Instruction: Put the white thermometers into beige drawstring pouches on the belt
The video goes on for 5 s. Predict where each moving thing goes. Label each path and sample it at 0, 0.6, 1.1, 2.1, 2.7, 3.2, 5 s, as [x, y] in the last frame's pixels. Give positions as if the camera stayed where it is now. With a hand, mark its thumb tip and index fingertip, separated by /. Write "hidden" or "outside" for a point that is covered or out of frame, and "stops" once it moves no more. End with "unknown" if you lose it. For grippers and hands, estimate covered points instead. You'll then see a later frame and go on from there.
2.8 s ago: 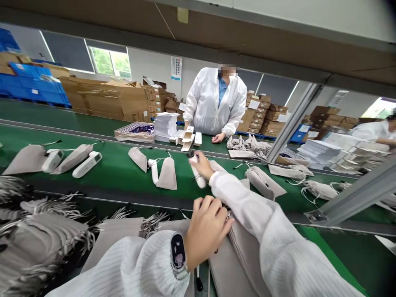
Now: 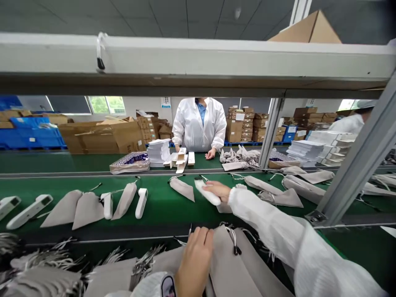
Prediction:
white thermometer: [207, 192] [240, 203] hidden hidden hidden hidden hidden
beige drawstring pouch: [225, 266] [230, 271] [221, 263] hidden [274, 206] [274, 206] hidden
white thermometer: [142, 202] [142, 202] [142, 202] [142, 202] [195, 207] [231, 208] hidden
beige drawstring pouch: hidden hidden hidden [246, 294] outside outside [265, 198]
left hand: [208, 246]/[216, 237] [210, 250]/[214, 250] [213, 226]/[209, 234] [254, 262]/[246, 256] [239, 264]/[237, 258] [220, 261]/[224, 264] [221, 252]/[223, 250]
right hand: [203, 189]/[204, 182] [231, 197]/[239, 171] [217, 216]/[211, 231] unknown

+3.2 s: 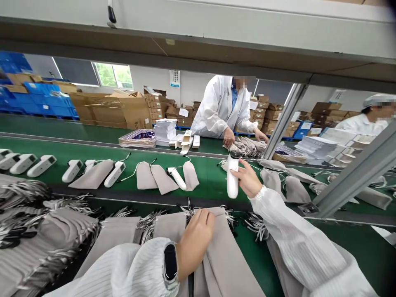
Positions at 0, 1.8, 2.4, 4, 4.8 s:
beige drawstring pouch: [226, 256] [263, 184] [260, 177] hidden hidden
white thermometer: [177, 177] [177, 177] [226, 179] hidden hidden
beige drawstring pouch: hidden [235, 257] [238, 269] [245, 175] hidden
white thermometer: [114, 173] [114, 173] [114, 173] [114, 173] [197, 182]
beige drawstring pouch: hidden hidden hidden [202, 255] [203, 264]
left hand: [212, 226]/[215, 229] [214, 220]/[216, 219] [202, 232]/[206, 235] [198, 223]/[203, 216] [197, 205]/[195, 210]
right hand: [230, 170]/[236, 158] [253, 165]/[258, 158] [220, 169]/[221, 161] [205, 172]/[205, 167] [200, 175]/[200, 167]

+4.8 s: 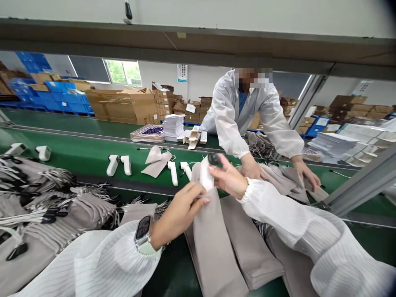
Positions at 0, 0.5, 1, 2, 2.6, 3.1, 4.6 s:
beige drawstring pouch: [215, 246] [244, 244] [265, 219] [299, 178] [299, 178] hidden hidden
white thermometer: [186, 171] [186, 171] [186, 171] [237, 177] hidden hidden hidden
beige drawstring pouch: [251, 243] [251, 243] [251, 236] [224, 228] [239, 247] [266, 195] [267, 179]
beige drawstring pouch: hidden hidden hidden [253, 246] [253, 246] [247, 241] [225, 236]
left hand: [206, 196]/[204, 201] [209, 199]/[199, 211] [231, 202]/[230, 202] [233, 177]/[235, 181] [233, 196]/[221, 208] [227, 206]/[226, 201] [229, 188]/[226, 190]
right hand: [209, 167]/[209, 161] [246, 186]/[234, 184] unknown

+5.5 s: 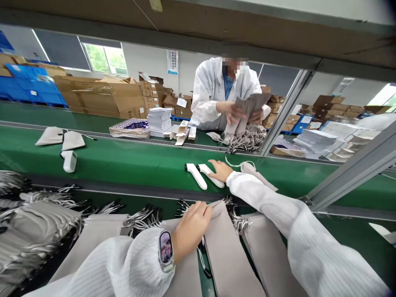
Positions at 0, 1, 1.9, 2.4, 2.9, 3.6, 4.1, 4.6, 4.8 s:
white thermometer: [212, 175] [225, 185] [221, 183] hidden hidden hidden hidden hidden hidden
beige drawstring pouch: [229, 252] [232, 265] [222, 252] [234, 258] [267, 173] [279, 176] [296, 181] stops
white thermometer: [196, 175] [196, 175] [196, 175] [196, 175] [196, 175] [273, 184] hidden hidden hidden
beige drawstring pouch: hidden hidden [287, 283] [287, 283] [282, 268] [284, 268] [251, 256] [242, 217] [226, 165]
beige drawstring pouch: hidden hidden hidden hidden hidden hidden hidden [225, 273] [218, 254]
left hand: [206, 218]/[209, 222] [209, 222]/[210, 229] [213, 192]/[214, 200] [223, 190]/[219, 203] [263, 224]/[263, 225] [261, 224]/[252, 225] [248, 202]/[239, 206] [240, 192]/[238, 188] [209, 215]/[210, 216]
right hand: [211, 176]/[211, 163] [228, 179]/[232, 163] [219, 174]/[214, 181] [235, 212]/[227, 193] [260, 167]/[266, 161] [278, 171]/[284, 155] [262, 204]/[249, 220] [230, 180]/[228, 169] [232, 148]/[235, 146]

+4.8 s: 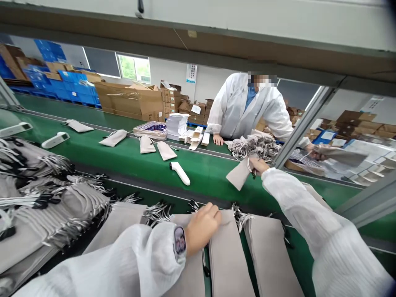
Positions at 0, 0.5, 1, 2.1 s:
beige drawstring pouch: [240, 173] [233, 169] hidden hidden
white thermometer: [180, 172] [182, 170] [239, 191] [247, 190]
beige drawstring pouch: [228, 257] [222, 255] [231, 265] [234, 266]
right hand: [247, 157]/[250, 156] [185, 170]/[188, 157] [243, 185]/[250, 169] [246, 188]/[261, 174]

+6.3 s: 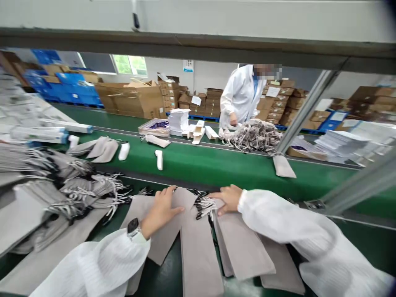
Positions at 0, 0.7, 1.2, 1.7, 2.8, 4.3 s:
stack of beige pouches: [241, 239] [216, 237] [222, 235] stops
bundle of beige pouches: hidden hidden [86, 187] [90, 177] [155, 198] [155, 198]
white thermometer: [159, 159] [159, 159] [159, 159] [159, 159] [208, 155] hidden
beige drawstring pouch: [199, 247] [199, 247] [199, 247] [199, 247] [196, 244] [218, 237]
left hand: [181, 207]/[175, 187] [76, 245]/[70, 232] [44, 233]/[31, 226] [28, 224]/[18, 211] [182, 216]/[192, 219] [231, 184]/[228, 189]
right hand: [220, 217]/[209, 197] [187, 213]/[192, 213] [89, 187]/[101, 181] [110, 139]/[117, 145] [208, 149]/[211, 141] [230, 180]/[222, 189]

